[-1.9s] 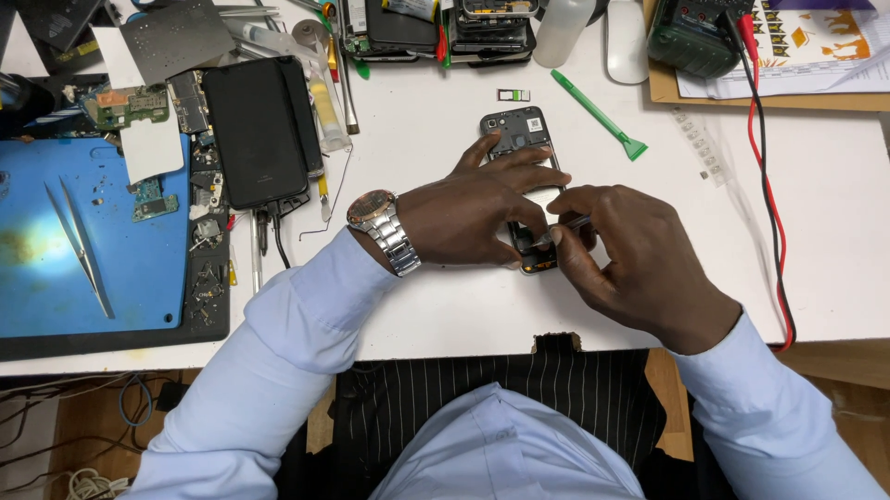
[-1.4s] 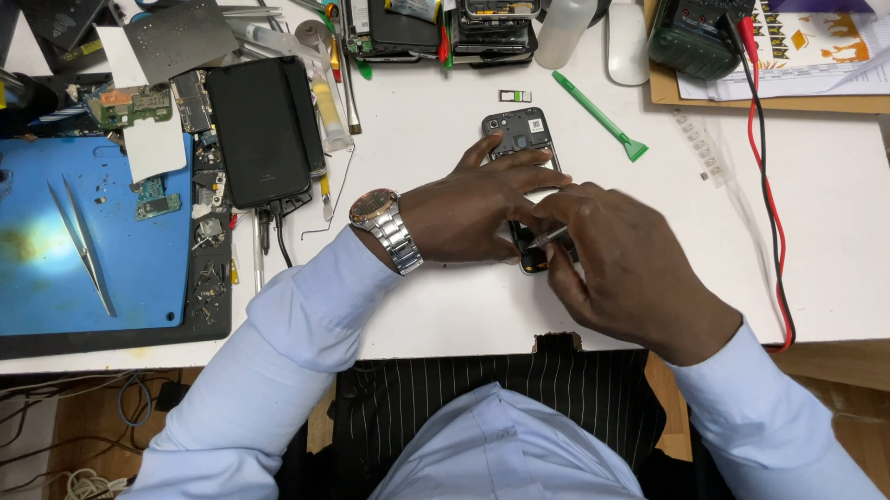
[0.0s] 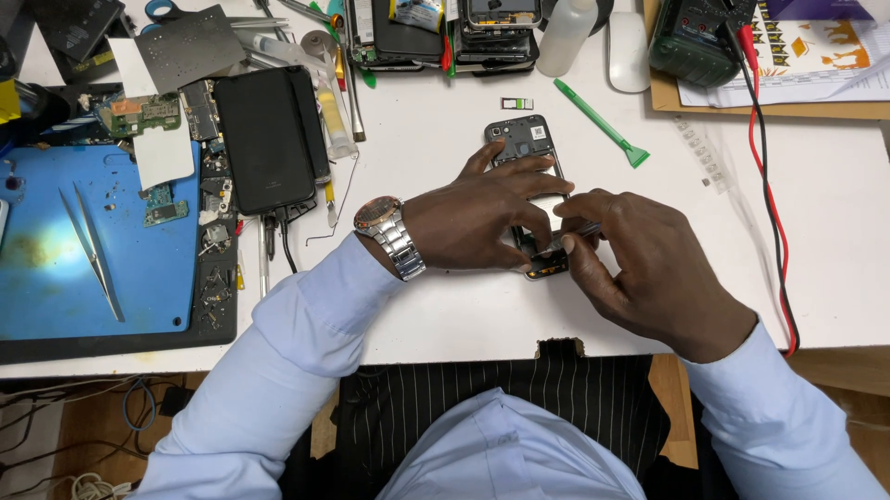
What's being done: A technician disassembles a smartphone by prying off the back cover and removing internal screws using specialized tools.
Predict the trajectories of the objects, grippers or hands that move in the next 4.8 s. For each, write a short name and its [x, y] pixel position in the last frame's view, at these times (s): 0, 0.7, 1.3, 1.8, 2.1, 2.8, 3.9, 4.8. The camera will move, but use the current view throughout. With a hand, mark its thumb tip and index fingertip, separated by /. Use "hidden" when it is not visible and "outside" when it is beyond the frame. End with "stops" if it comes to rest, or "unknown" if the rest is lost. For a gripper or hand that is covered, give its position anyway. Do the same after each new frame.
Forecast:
black smartphone with exposed battery: [533, 193] [539, 193] [534, 181] [535, 170] [525, 165] [517, 152] [511, 149] [535, 205]
silver precision screwdriver with blue cap: [578, 232] [582, 231] [584, 230] [577, 239] [566, 249] [585, 204] [598, 177] [646, 163]
left hand: [528, 268]/[540, 256] [528, 181]/[510, 108] [524, 182]/[519, 100] [541, 159]/[521, 81] [541, 150]/[547, 122] [481, 100]/[552, 105] [478, 100]/[542, 101] [564, 189]/[567, 159]
right hand: [569, 239]/[569, 216] [635, 220]/[595, 195] [553, 258]/[571, 198] [528, 263]/[564, 207] [528, 267]/[555, 211] [565, 206]/[572, 190] [535, 230]/[547, 219] [648, 168]/[697, 132]

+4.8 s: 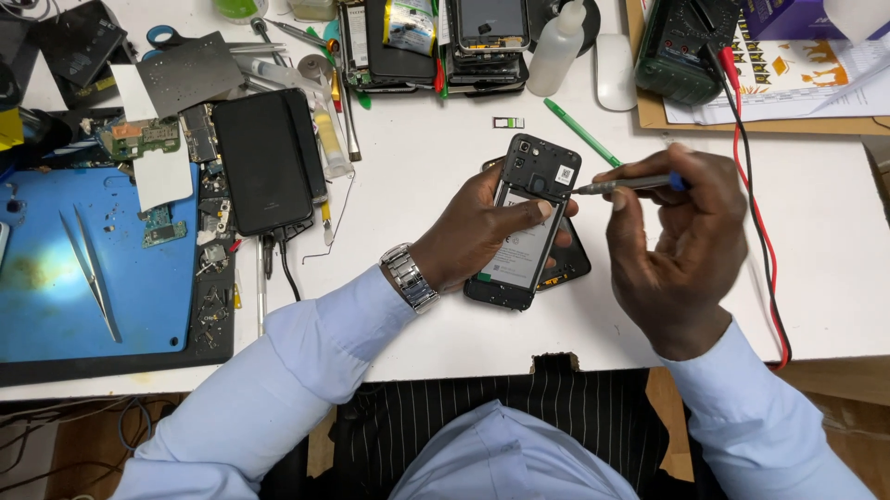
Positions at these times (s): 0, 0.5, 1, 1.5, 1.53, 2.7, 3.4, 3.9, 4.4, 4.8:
silver precision screwdriver with blue cap: [627, 183] [603, 213] [598, 214] [603, 213] stops
right hand: [630, 187]/[673, 154] [586, 205]/[624, 213] [597, 208]/[606, 204] [611, 214]/[615, 186] [610, 215]/[615, 187] [597, 207]/[615, 201] [599, 213]/[613, 188] [599, 216]/[610, 184] [593, 214]/[607, 193] [626, 219]/[606, 195]

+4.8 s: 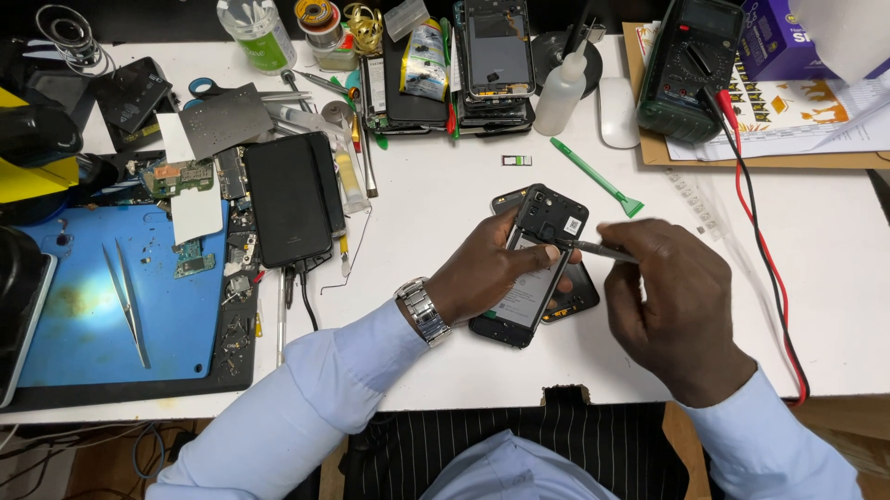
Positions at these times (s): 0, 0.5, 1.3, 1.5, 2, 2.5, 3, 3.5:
black smartphone with exposed battery: [528, 267] [529, 266] [527, 265] [524, 263] [512, 223] [522, 223] [493, 228] [485, 269]
dark phone back cover: [569, 287] [569, 287] [569, 287] [569, 287] [569, 287] [569, 287] [569, 287] [544, 260]
silver precision screwdriver with blue cap: [609, 253] [612, 248] [594, 251] [602, 249] [595, 273] [588, 294] [611, 250] [622, 273]
left hand: [559, 250]/[563, 227] [559, 249]/[566, 224] [558, 249]/[561, 226] [556, 243]/[560, 220] [512, 207]/[532, 197] [542, 215]/[518, 166] [495, 220]/[467, 182] [499, 269]/[451, 207]
right hand: [630, 254]/[609, 232] [618, 254]/[612, 228] [590, 252]/[603, 249] [588, 254]/[600, 235] [525, 301]/[536, 286] [554, 297]/[569, 284] [612, 268]/[594, 251] [531, 324]/[532, 293]

